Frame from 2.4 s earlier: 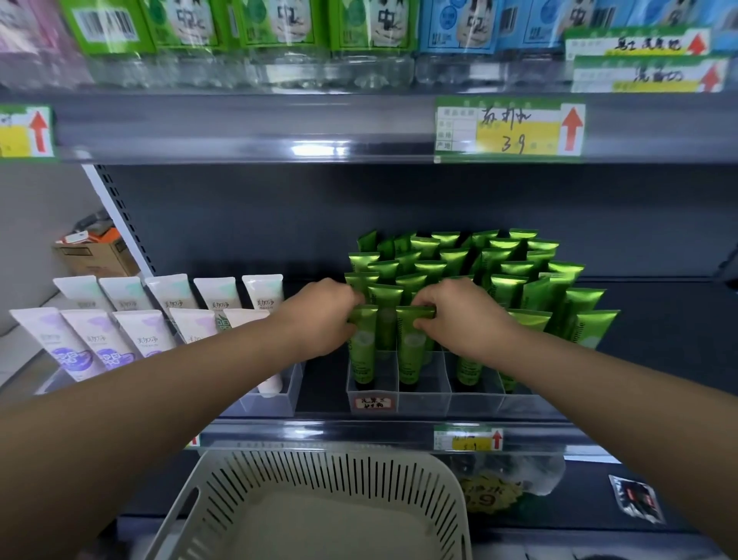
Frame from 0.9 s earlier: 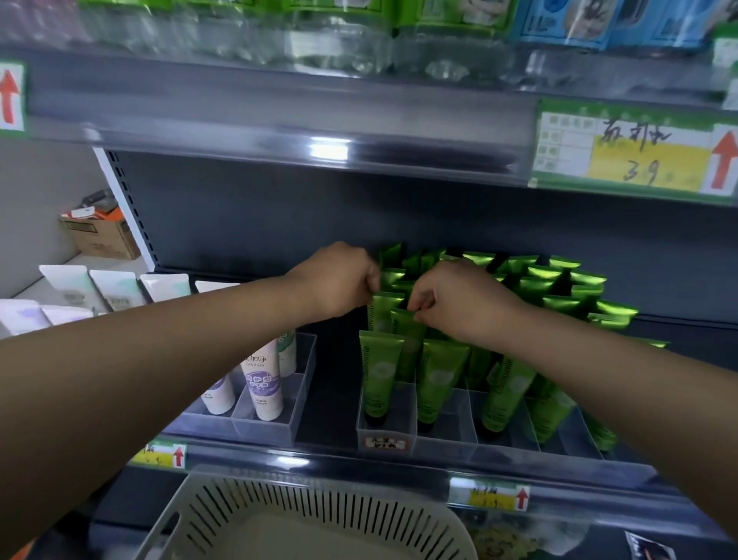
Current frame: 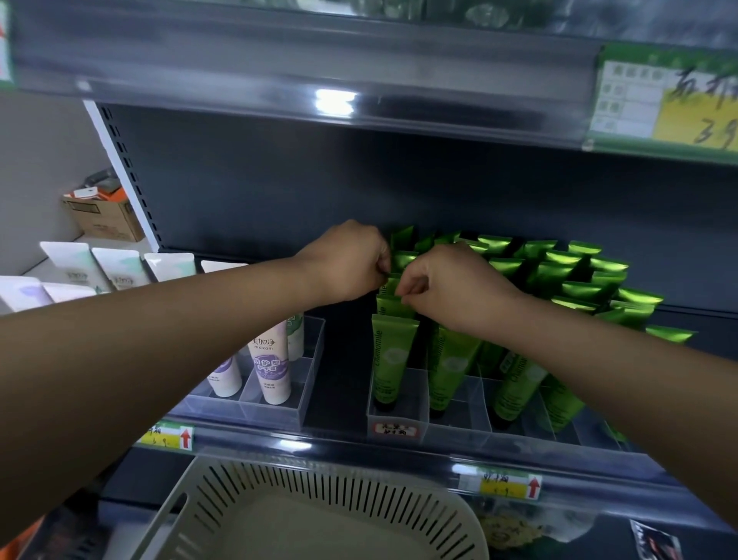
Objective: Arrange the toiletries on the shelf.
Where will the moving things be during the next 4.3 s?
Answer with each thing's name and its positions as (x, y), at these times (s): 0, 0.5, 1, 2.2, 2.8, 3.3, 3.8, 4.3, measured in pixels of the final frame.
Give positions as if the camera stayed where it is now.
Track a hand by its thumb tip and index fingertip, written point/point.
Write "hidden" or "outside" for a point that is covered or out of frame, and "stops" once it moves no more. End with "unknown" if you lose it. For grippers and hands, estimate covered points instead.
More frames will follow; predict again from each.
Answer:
left hand: (381, 274)/(392, 272) (377, 275)/(387, 276) (363, 268)/(380, 263) (383, 249)/(395, 249) (387, 245)/(397, 241) (387, 244)/(397, 242) (386, 206)/(383, 214) (388, 235)/(385, 244)
right hand: (405, 294)/(393, 293) (395, 307)/(389, 294) (417, 273)/(416, 262) (422, 263)/(410, 262) (407, 264)/(397, 261) (406, 269)/(402, 257) (444, 225)/(425, 218) (425, 237)/(415, 236)

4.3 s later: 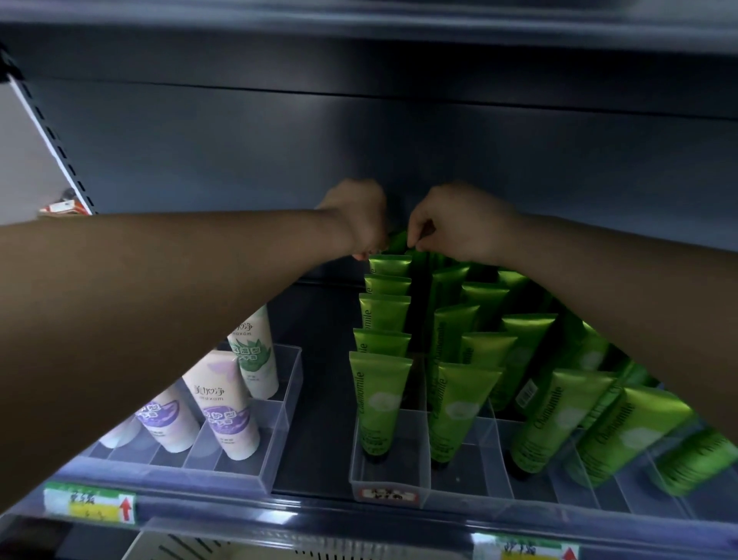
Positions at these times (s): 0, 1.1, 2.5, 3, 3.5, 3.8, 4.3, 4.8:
green hand cream tube: (395, 244) (381, 248) hidden hidden hidden hidden hidden hidden
green hand cream tube: hidden hidden (471, 262) (469, 264) (451, 259) stops
left hand: (376, 242)/(372, 253) (372, 223)/(372, 229) (444, 238)/(449, 225) (444, 219)/(443, 227) (439, 211)/(435, 221) (435, 213)/(433, 220) (433, 219)/(431, 225) (450, 214)/(459, 210)
right hand: (419, 243)/(407, 242) (389, 245)/(380, 239) (474, 244)/(458, 241) (464, 251)/(451, 245) (447, 248)/(434, 242) (446, 245)/(432, 240) (460, 239)/(444, 229) (493, 250)/(480, 240)

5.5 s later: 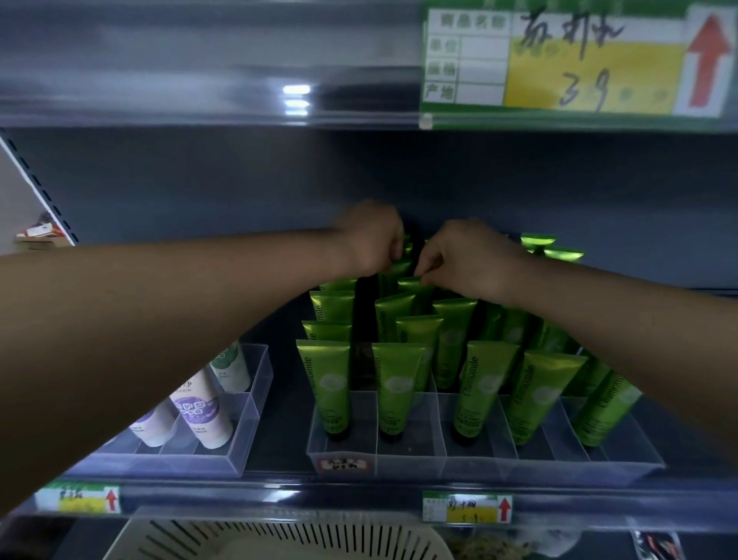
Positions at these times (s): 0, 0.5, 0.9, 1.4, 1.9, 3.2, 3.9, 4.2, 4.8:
green hand cream tube: (416, 294) (393, 286) (391, 287) (396, 286) hidden hidden hidden hidden hidden
green hand cream tube: (419, 334) (419, 334) (419, 334) (419, 334) (416, 333) (393, 328) stops
left hand: (392, 257)/(403, 251) (387, 247)/(394, 251) (389, 246)/(396, 247) (382, 236)/(397, 237) (395, 282)/(388, 284) (385, 283)/(395, 288) (445, 292)/(461, 282) (508, 348)/(510, 317) (483, 345)/(500, 328)
right hand: (421, 278)/(410, 273) (398, 277)/(391, 270) (395, 279)/(388, 271) (424, 261)/(412, 252) (418, 315)/(409, 312) (400, 320)/(390, 314) (501, 310)/(482, 292) (551, 349)/(534, 322) (551, 353)/(542, 347)

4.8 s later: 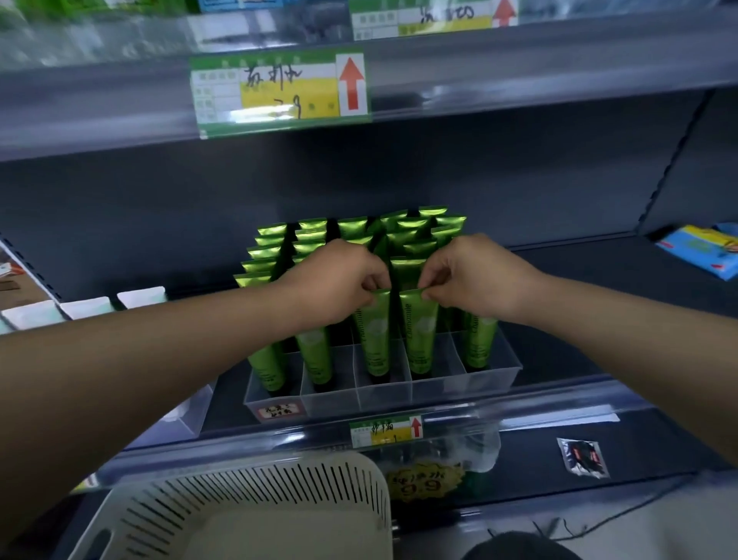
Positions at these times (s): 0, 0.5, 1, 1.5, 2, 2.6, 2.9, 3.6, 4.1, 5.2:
left hand: (372, 297)/(387, 282) (364, 298)/(379, 283) (370, 283)/(377, 273) (358, 266)/(360, 248) (353, 260)/(362, 256) (346, 256)/(358, 260) (347, 257)/(356, 261) (337, 224)/(345, 220) (353, 239)/(360, 228) (345, 229)/(350, 232)
right hand: (420, 293)/(415, 291) (419, 290)/(414, 287) (405, 274)/(403, 275) (390, 261)/(373, 257) (369, 268)/(361, 267) (353, 277)/(347, 272) (354, 280)/(348, 273) (385, 232)/(370, 232) (378, 236)/(366, 239) (354, 248)/(346, 245)

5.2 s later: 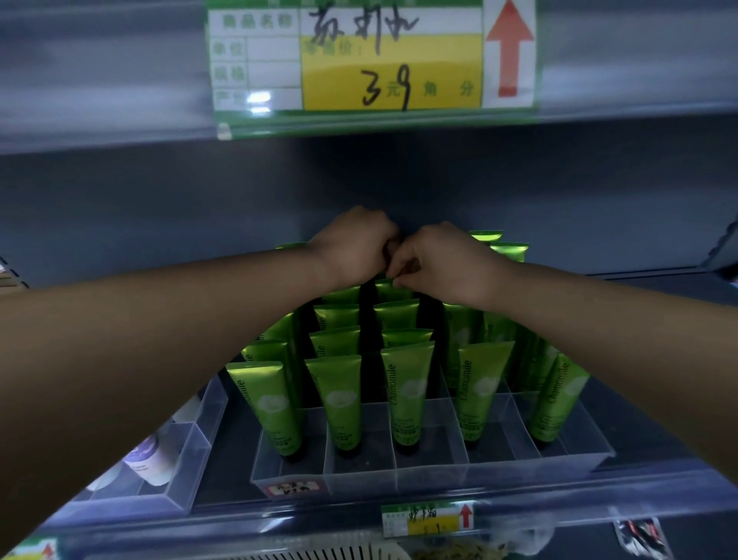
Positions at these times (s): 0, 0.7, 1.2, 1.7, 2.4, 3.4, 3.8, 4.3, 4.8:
green hand cream tube: hidden (426, 253) hidden hidden hidden (444, 252) (447, 254) (440, 258) (440, 256)
left hand: (382, 254)/(387, 258) (371, 229)/(387, 218) (382, 246)/(394, 237) (377, 236)/(373, 239) (374, 236)/(369, 240) (431, 240)/(439, 229) (430, 228)/(441, 232) (432, 229)/(432, 231) (427, 227)/(434, 235)
right hand: (394, 279)/(383, 274) (439, 230)/(418, 223) (417, 245)/(404, 247) (392, 241)/(383, 243) (381, 251)/(375, 249) (464, 246)/(451, 241) (461, 250)/(450, 243) (444, 252)/(434, 243) (446, 244)/(432, 236)

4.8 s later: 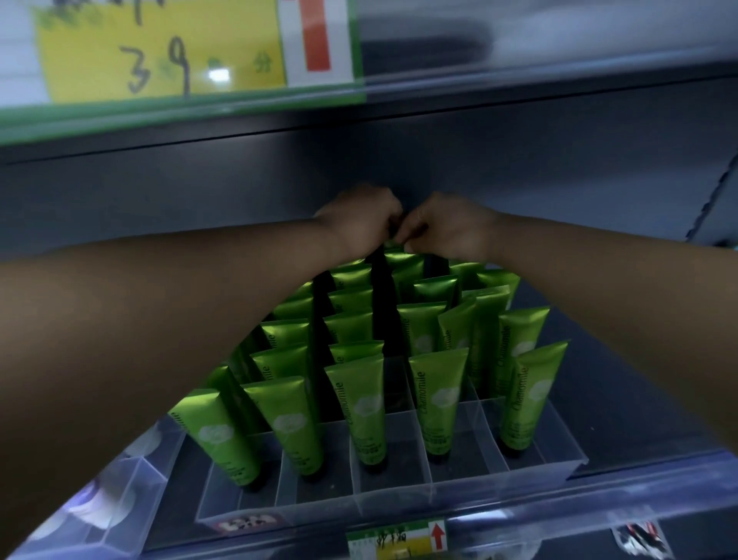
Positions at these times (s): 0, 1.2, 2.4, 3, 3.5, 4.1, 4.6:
green hand cream tube: (436, 290) (436, 290) (436, 290) (432, 289) (421, 288) stops
left hand: (385, 230)/(394, 238) (332, 271)/(350, 263) (349, 250)/(363, 245) (411, 298)/(417, 292) (398, 287)/(410, 293) (396, 289)/(401, 293) (402, 296)/(404, 297)
right hand: (405, 246)/(392, 238) (408, 257)/(398, 257) (427, 255)/(417, 246) (439, 277)/(427, 273) (421, 268)/(411, 270) (434, 273)/(424, 261) (467, 272)/(451, 264)

